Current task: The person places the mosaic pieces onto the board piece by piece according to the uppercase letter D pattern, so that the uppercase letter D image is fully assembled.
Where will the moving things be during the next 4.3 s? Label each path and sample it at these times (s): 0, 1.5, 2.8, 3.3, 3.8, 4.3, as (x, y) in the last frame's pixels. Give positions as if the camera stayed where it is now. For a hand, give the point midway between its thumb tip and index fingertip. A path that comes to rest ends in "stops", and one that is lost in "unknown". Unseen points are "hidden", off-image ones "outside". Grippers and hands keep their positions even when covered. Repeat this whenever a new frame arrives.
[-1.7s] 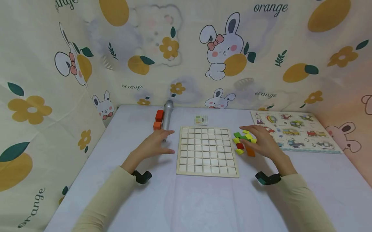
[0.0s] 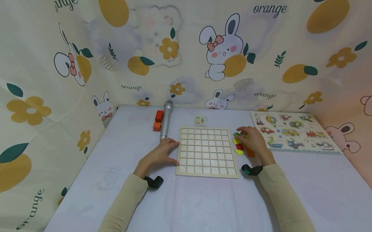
light green square tile: (237, 135) (214, 131) (190, 136) stops
right hand: (239, 134) (216, 131) (194, 137) (198, 133) (223, 134) (245, 138)

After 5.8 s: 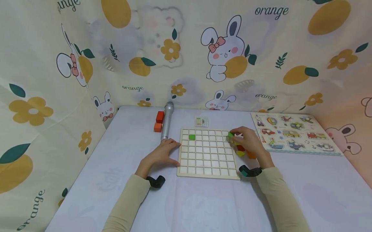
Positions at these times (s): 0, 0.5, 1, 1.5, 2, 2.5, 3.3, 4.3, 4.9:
light green square tile: (231, 135) (205, 135) (198, 137) stops
yellow mosaic tile: (246, 133) (246, 133) (246, 133) (246, 133) (246, 133) (246, 133) (243, 134) (206, 137) (205, 137)
right hand: (234, 135) (208, 136) (203, 138) (203, 138) (211, 134) (242, 133) (245, 133) (209, 138) (209, 138)

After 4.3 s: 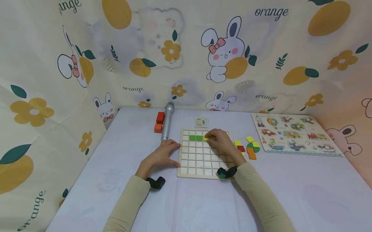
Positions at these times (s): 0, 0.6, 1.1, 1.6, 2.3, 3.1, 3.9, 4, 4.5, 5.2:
dark green quarter-circle tile: (256, 150) (256, 150) (256, 150) (256, 150) (256, 150) (256, 149) (254, 147) (249, 145) (220, 144) (214, 145)
right hand: (209, 138) (209, 139) (210, 139) (222, 138) (258, 147) (259, 150) (256, 147) (252, 146) (222, 145) (217, 145)

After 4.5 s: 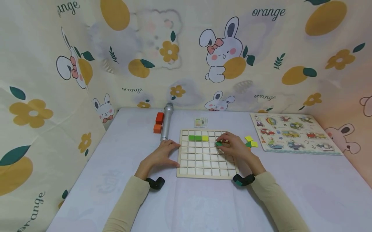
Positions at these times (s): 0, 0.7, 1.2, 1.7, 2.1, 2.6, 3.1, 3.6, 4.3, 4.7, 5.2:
red square tile: (240, 148) (240, 148) (240, 148) (240, 148) (240, 148) (239, 148) (235, 146) (215, 149) stops
right hand: (221, 145) (216, 145) (216, 145) (229, 141) (244, 144) (244, 149) (239, 146) (219, 149) (217, 151) (219, 149) (243, 144)

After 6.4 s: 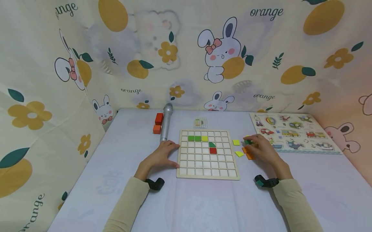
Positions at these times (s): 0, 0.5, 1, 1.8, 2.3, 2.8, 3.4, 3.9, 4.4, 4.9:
dark green quarter-circle tile: (247, 142) (221, 151) (213, 158) stops
yellow quarter-circle tile: (239, 154) (239, 154) (239, 154) (239, 154) (239, 154) (239, 154) (238, 153) (228, 152) (208, 164) (208, 166)
right hand: (248, 143) (223, 153) (217, 160) (217, 159) (228, 148) (245, 144) (241, 154) (232, 152) (213, 165) (212, 168)

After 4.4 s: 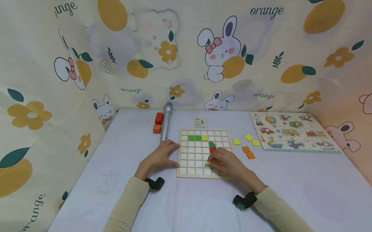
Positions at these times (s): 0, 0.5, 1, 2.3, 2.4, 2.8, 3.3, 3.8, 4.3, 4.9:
orange square tile: (246, 149) (246, 149) (246, 149) (246, 149) (246, 149) (245, 149) (229, 149) (201, 160) (199, 163) (199, 163)
right hand: (213, 164) (212, 167) (210, 166) (248, 146) (249, 147) (249, 150) (231, 149) (205, 161) (203, 166) (206, 159)

